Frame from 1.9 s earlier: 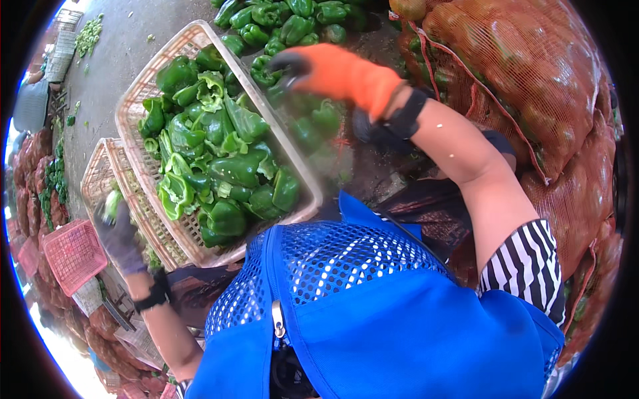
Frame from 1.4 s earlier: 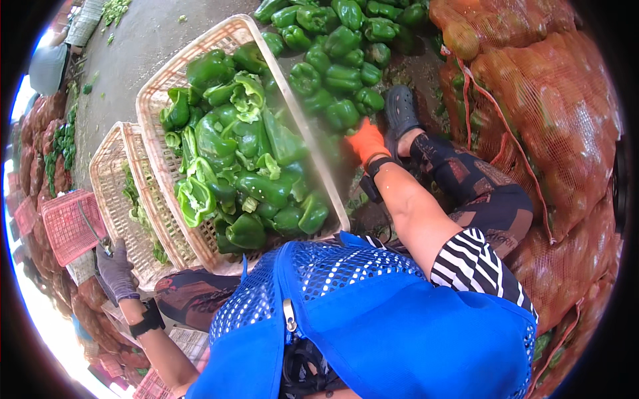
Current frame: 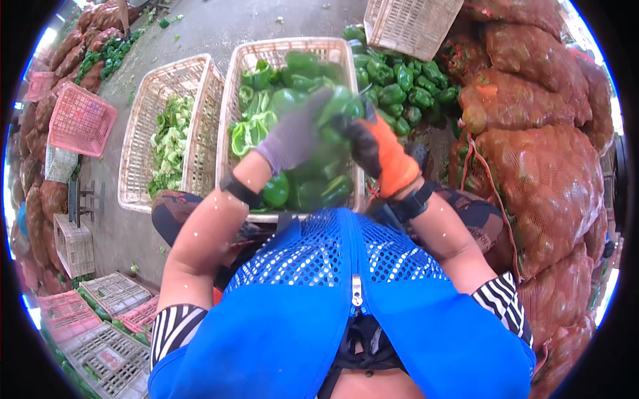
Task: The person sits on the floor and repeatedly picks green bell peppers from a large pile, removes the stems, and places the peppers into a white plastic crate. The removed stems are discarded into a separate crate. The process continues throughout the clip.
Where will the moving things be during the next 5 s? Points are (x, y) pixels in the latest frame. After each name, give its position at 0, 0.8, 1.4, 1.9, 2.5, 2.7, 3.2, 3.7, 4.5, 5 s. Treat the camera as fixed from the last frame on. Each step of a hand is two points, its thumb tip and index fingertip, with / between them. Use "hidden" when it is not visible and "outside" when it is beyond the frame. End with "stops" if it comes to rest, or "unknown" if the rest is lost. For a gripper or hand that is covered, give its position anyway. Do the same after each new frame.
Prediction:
curved knife: hidden hidden hidden (332, 63) (188, 81) (188, 92) (138, 106) (166, 105) (360, 112) (322, 83)
green bell pepper: (339, 113) (312, 95) (319, 94) (347, 113) hidden hidden hidden hidden hidden hidden
green bell pepper: hidden hidden hidden hidden hidden hidden hidden hidden (342, 96) (305, 97)
pepper stem core: hidden hidden hidden hidden (214, 110) (219, 124) (164, 125) hidden hidden hidden
left hand: (320, 130)/(333, 84) (306, 116)/(285, 97) (300, 114)/(287, 94) (340, 130)/(345, 109) (219, 114)/(213, 97) (222, 126)/(216, 118) (171, 119)/(158, 114) (180, 126)/(161, 113) (314, 136)/(314, 74) (293, 121)/(287, 81)
right hand: (341, 131)/(331, 119) (328, 98)/(307, 79) (321, 119)/(316, 97) (340, 105)/(332, 88) (287, 125)/(303, 83) (375, 111)/(387, 94) (396, 153)/(403, 140) (400, 136)/(403, 124) (335, 141)/(331, 79) (297, 129)/(300, 82)

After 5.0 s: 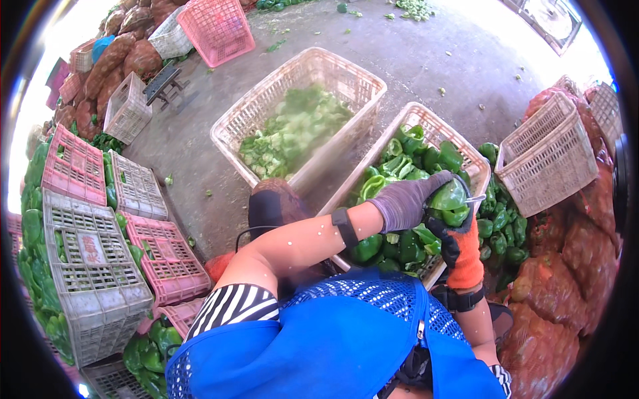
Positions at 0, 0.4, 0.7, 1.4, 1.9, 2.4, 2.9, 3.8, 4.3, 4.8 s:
curved knife: (467, 200) (409, 160) (317, 84) (243, 111) (420, 92) (431, 139) (436, 178) (441, 162) (428, 151) (413, 139)
green bell pepper: (449, 201) (429, 196) (430, 214) (433, 211) (472, 213) (459, 235) (451, 222) hidden hidden hidden
pepper stem core: hidden hidden hidden hidden hidden hidden hidden (425, 191) (440, 176) (402, 173)
left hand: (426, 209)/(445, 175) (384, 161)/(386, 151) (311, 98)/(311, 91) (250, 126)/(249, 127) (411, 124)/(406, 112) (457, 236)/(462, 222) (428, 207)/(428, 202) (426, 204)/(434, 181) (440, 183)/(442, 163) (409, 181)/(398, 154)
right hand: (430, 224)/(453, 186) (421, 218)/(449, 190) (416, 231)/(445, 196) (420, 224)/(448, 194) (458, 235)/(476, 194) (438, 256)/(478, 214) (431, 244)/(445, 219) (436, 188)/(437, 182) (450, 178)/(450, 174) (495, 256)/(503, 269)

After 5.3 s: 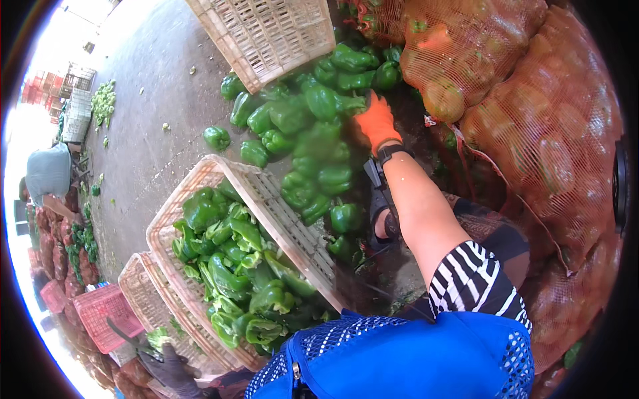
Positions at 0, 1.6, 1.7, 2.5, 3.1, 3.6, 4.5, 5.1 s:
curved knife: (125, 336) (135, 297) (137, 286) (150, 337) (154, 325) (176, 296) (193, 243) hidden
green bell pepper: hidden (374, 106) (365, 100) (211, 323) (194, 338) (221, 298) hidden hidden
pepper stem core: hidden hidden hidden hidden hidden hidden (231, 262) (210, 300)
left hand: (163, 343)/(145, 337) (170, 315)/(145, 295) (176, 310)/(149, 288) (156, 336)/(161, 314) (199, 339)/(182, 320) (208, 302)/(181, 285) (246, 264)/(224, 246) (216, 301)/(200, 290)
right hand: (354, 113)/(368, 91) (371, 134)/(372, 119) (363, 134)/(362, 117) (230, 323)/(203, 315) (204, 355)/(196, 340) (225, 311)/(222, 305) (237, 244)/(225, 224) (388, 86)/(389, 87)

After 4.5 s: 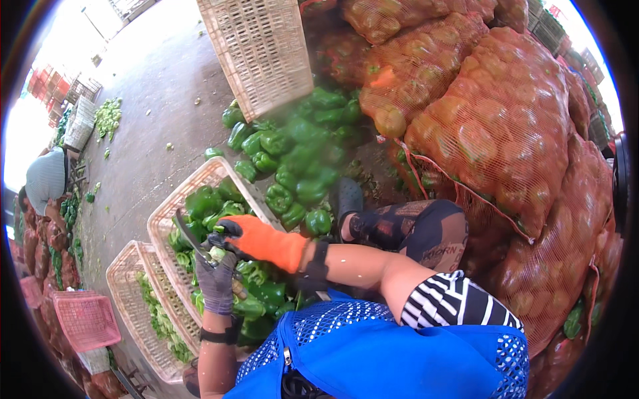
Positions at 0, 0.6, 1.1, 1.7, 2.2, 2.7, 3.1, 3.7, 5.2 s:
curved knife: (190, 235) hidden hidden hidden (167, 276) (155, 279) (197, 308) hidden (181, 298)
green bell pepper: hidden hidden hidden (240, 165) (201, 282) (228, 284) (217, 267) (227, 277) (196, 286)
pepper stem core: (217, 254) (194, 292) (199, 288) hidden hidden hidden hidden hidden hidden
left hand: (228, 256)/(213, 243) (199, 295)/(187, 282) (213, 295)/(193, 278) (152, 310)/(132, 294) (206, 310)/(171, 283) (190, 297)/(182, 282) (212, 336)/(203, 327) (230, 315)/(202, 286) (203, 323)/(203, 314)
right hand: (223, 241)/(216, 225) (354, 134)/(356, 134) (350, 132)/(349, 127) (247, 204)/(231, 185) (206, 297)/(188, 298) (240, 323)/(200, 286) (246, 305)/(219, 306) (238, 325)/(203, 279) (181, 302)/(167, 281)

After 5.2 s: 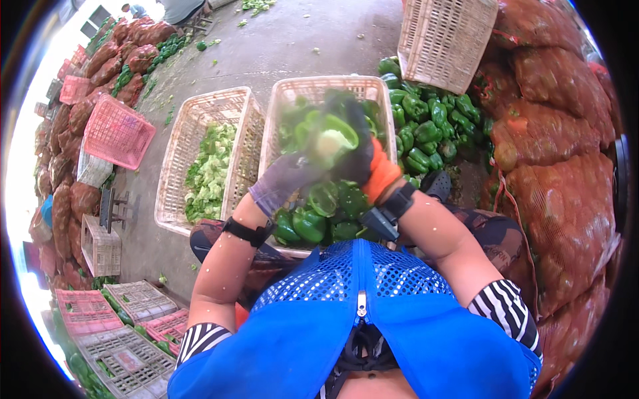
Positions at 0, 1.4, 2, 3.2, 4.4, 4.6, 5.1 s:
curved knife: (316, 135) (144, 114) hidden (371, 115) (274, 129) (268, 149) (224, 148)
green bell pepper: (334, 138) (355, 120) (355, 120) hidden hidden hidden hidden
green bell pepper: hidden hidden hidden (388, 112) (286, 127) (267, 136) (224, 133)
left hand: (318, 170)/(317, 166) (184, 145)/(174, 133) (221, 154)/(219, 144) (341, 149)/(342, 137) (276, 191)/(277, 176) (254, 196)/(252, 169) (220, 177)/(202, 131)
right hand: (344, 128)/(328, 109) (387, 111)/(399, 95) (463, 111)/(470, 113) (387, 115)/(387, 90) (289, 160)/(296, 105) (279, 158)/(268, 140) (231, 164)/(240, 106)

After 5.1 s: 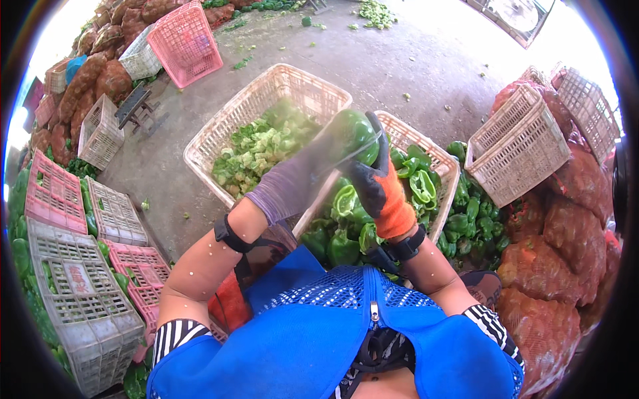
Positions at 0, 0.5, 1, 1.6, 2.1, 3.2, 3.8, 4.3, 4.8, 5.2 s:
curved knife: (351, 155) (374, 162) (371, 136) (300, 130) (255, 129) hidden (467, 143) (386, 127) (314, 120) (257, 155)
green bell pepper: (353, 139) (360, 141) (345, 137) (295, 153) (402, 155) hidden hidden hidden hidden hidden
green bell pepper: hidden hidden hidden hidden hidden (448, 182) (482, 176) (394, 140) (303, 133) (304, 135)
left hand: (321, 174)/(346, 127) (317, 182)/(331, 140) (312, 156)/(327, 114) (259, 159)/(253, 159) (249, 152)/(249, 143) (379, 163)/(382, 145) (468, 177)/(462, 165) (373, 147)/(363, 129) (278, 138)/(273, 137) (250, 173)/(245, 170)
right hand: (342, 171)/(370, 122) (341, 181)/(382, 120) (334, 168)/(367, 112) (299, 179)/(305, 118) (405, 174)/(425, 131) (446, 191)/(457, 185) (473, 188)/(499, 168) (389, 163)/(402, 130) (309, 143)/(317, 127) (315, 154)/(312, 107)

